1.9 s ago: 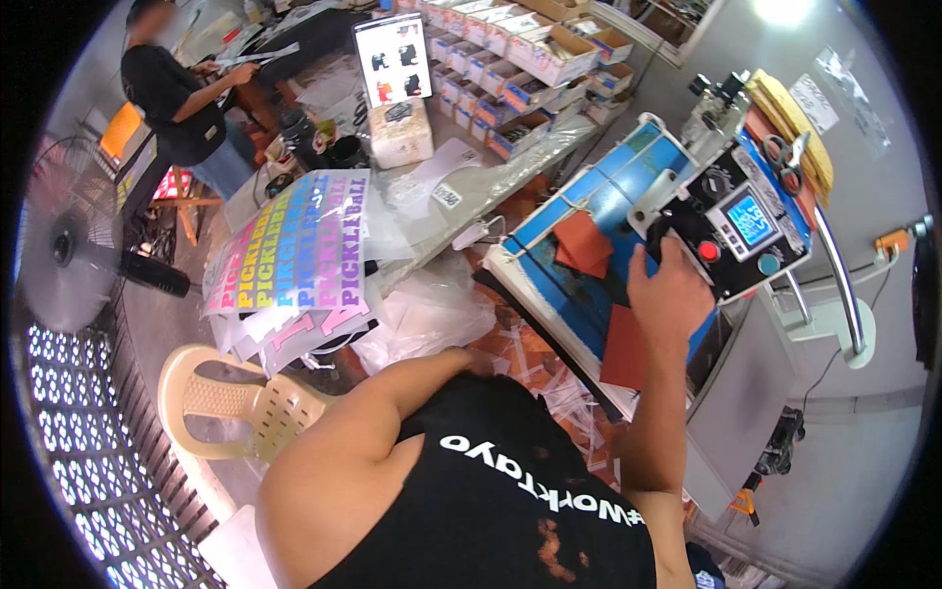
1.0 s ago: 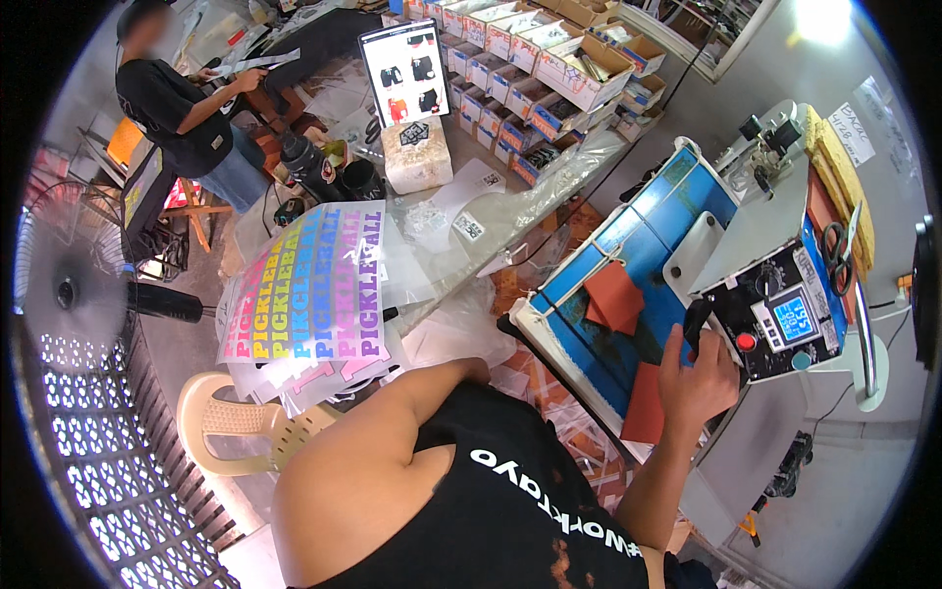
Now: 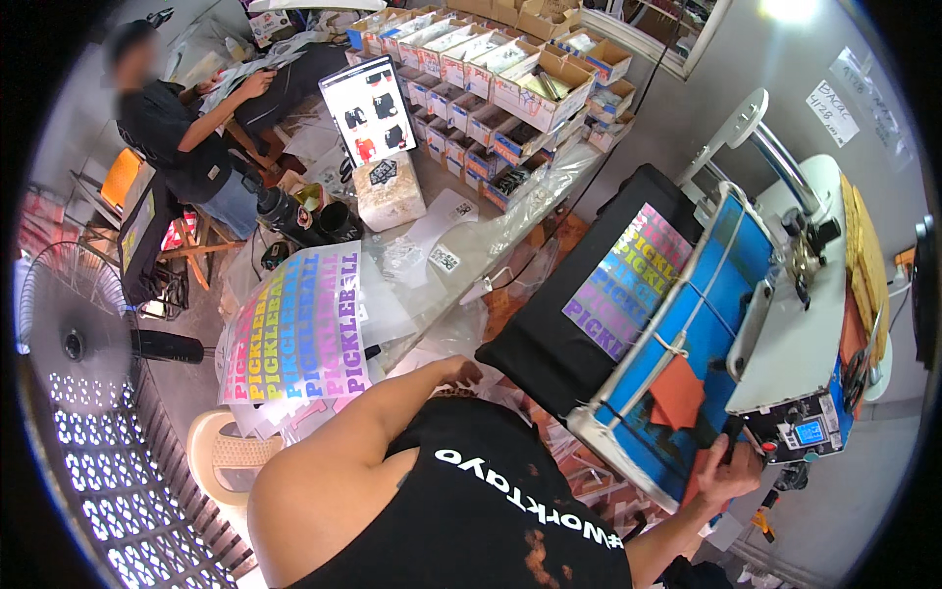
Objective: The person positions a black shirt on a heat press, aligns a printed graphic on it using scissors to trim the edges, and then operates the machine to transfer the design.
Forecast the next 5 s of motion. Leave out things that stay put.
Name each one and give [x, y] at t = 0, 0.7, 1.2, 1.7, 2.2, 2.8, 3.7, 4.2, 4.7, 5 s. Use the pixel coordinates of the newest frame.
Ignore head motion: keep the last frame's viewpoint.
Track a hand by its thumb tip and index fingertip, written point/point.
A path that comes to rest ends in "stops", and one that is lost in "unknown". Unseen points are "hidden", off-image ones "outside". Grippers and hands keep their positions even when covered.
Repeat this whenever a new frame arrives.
blue and white heat press head: [743, 331] [803, 442] stops
black shirt with pickleball print: [596, 294] [648, 328] [612, 447] hidden outside outside outside outside stops
rainbow pickleball transfer sheet: [299, 330] [299, 330] [299, 330] [299, 330] [299, 330] [299, 330] [299, 330] [317, 306] [298, 226] [298, 289]
plain black shirt: hidden hidden hidden hidden hidden hidden [269, 379] [269, 379] [297, 334] [279, 360]
left hand: [480, 369]/[482, 381] [477, 310]/[480, 315] [419, 494]/[435, 475] unknown
right hand: [726, 437]/[731, 456] [726, 470]/[752, 468] [805, 443]/[833, 430] outside outside unknown

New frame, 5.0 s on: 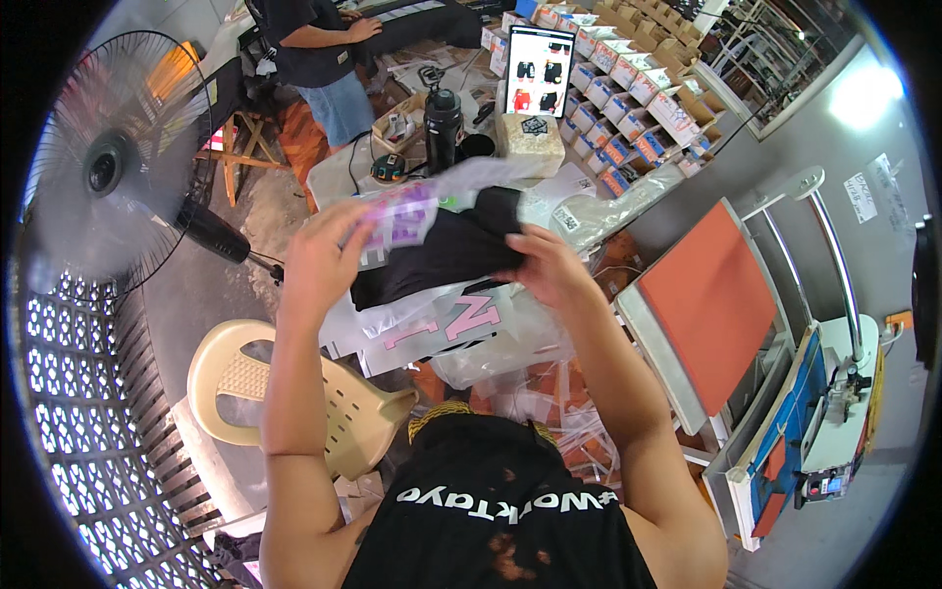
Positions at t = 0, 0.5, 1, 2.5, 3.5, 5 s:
rainbow pickleball transfer sheet: [427, 203] [416, 242] stops
plain black shirt: [449, 253] [643, 417] [655, 466] [737, 319] [658, 338] [713, 321]
small red silicone pad: [774, 459] [774, 459] [774, 459] [774, 459] [774, 459] [709, 291]
left hand: [372, 226]/[367, 210] [569, 382]/[571, 369] [641, 474]/[661, 463] [689, 218]/[683, 204] [593, 244]/[589, 259] [720, 279]/[722, 279]
right hand: [516, 239]/[502, 230] [638, 449]/[628, 417] [621, 473]/[638, 461] [764, 361]/[770, 363] [750, 436]/[750, 439] [716, 307]/[721, 307]

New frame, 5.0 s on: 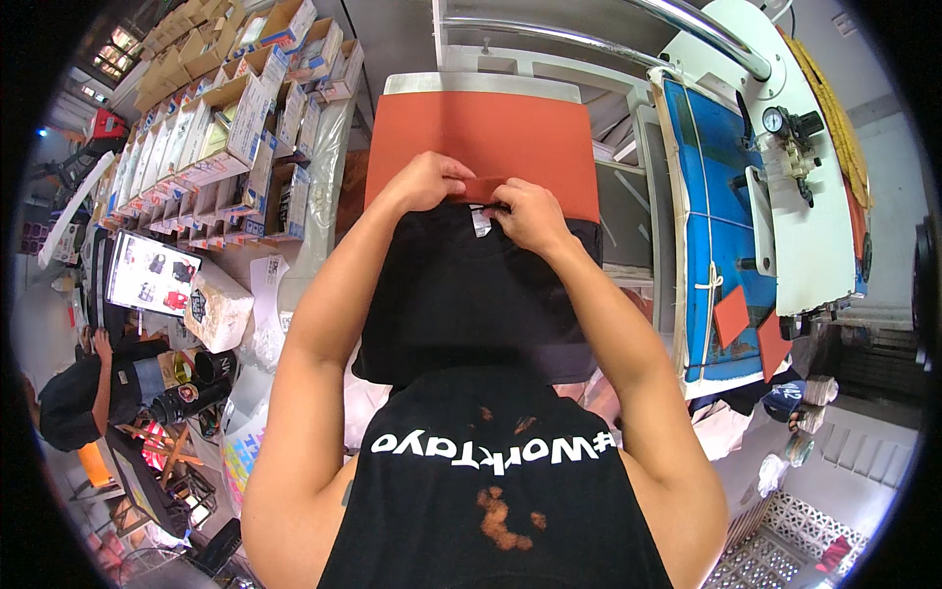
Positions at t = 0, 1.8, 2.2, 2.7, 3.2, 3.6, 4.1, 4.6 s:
plain black shirt: [474, 294] [448, 304] [455, 292] [468, 283] [472, 289] [464, 286] [461, 278] [468, 294]
small heart logo label transfer: hidden hidden hidden hidden hidden [111, 155] [430, 298] [478, 282]
left hand: [463, 183]/[471, 174] [387, 220]/[391, 203] [134, 200]/[134, 196] [119, 181]/[122, 179] [124, 156]/[125, 156] [101, 160]/[103, 161] [410, 310]/[407, 305] [423, 216]/[424, 205]
right hand: [491, 218]/[499, 208] [466, 252]/[472, 214] [470, 253]/[477, 214] [478, 257]/[485, 218] [484, 261]/[492, 221] [471, 256]/[477, 215] [459, 304]/[458, 311] [508, 231]/[516, 214]

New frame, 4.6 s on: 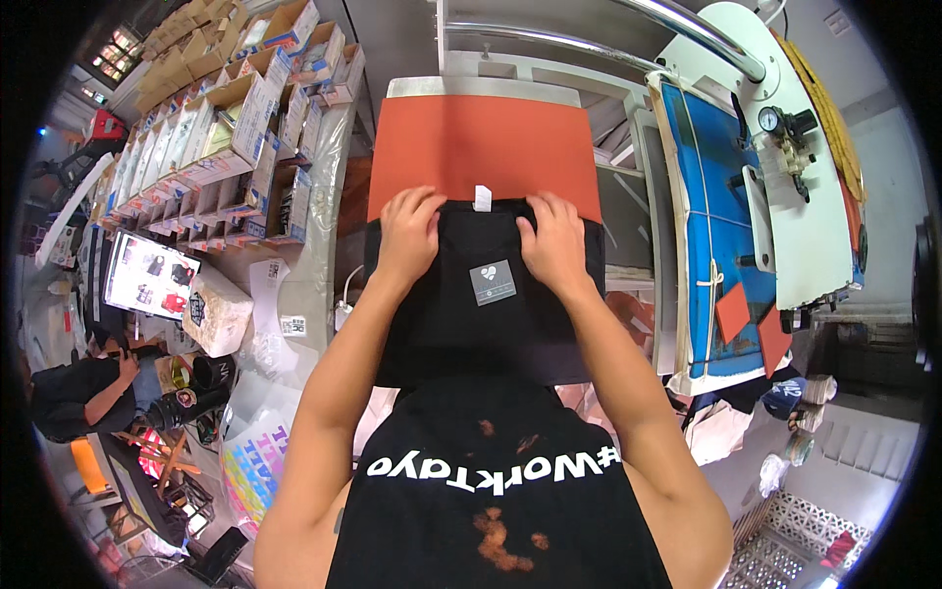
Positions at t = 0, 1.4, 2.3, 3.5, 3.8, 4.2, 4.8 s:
small heart logo label transfer: [492, 281] [492, 281] [493, 286] [487, 237] stops
left hand: [437, 219]/[438, 207] [452, 210]/[446, 203] [469, 238]/[468, 212] [467, 261]/[466, 248] stops
right hand: [520, 232]/[527, 216] [513, 207]/[518, 205] [507, 276]/[512, 265] [514, 266]/[507, 244] stops

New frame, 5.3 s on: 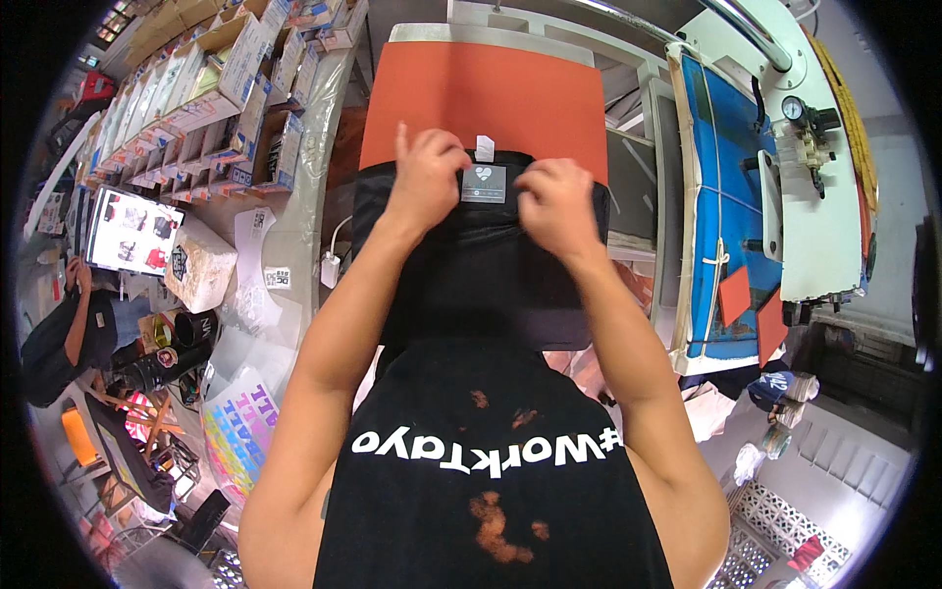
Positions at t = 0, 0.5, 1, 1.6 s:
blue and white heat press head: [762, 203] [758, 194] [694, 187] [547, 197]
left hand: [442, 172]/[457, 167] [312, 293]/[315, 284] [334, 300]/[338, 290] [308, 303]/[305, 300]
right hand: [540, 193]/[534, 184] [796, 281]/[787, 296] [722, 279]/[746, 278] [536, 283]/[683, 243]

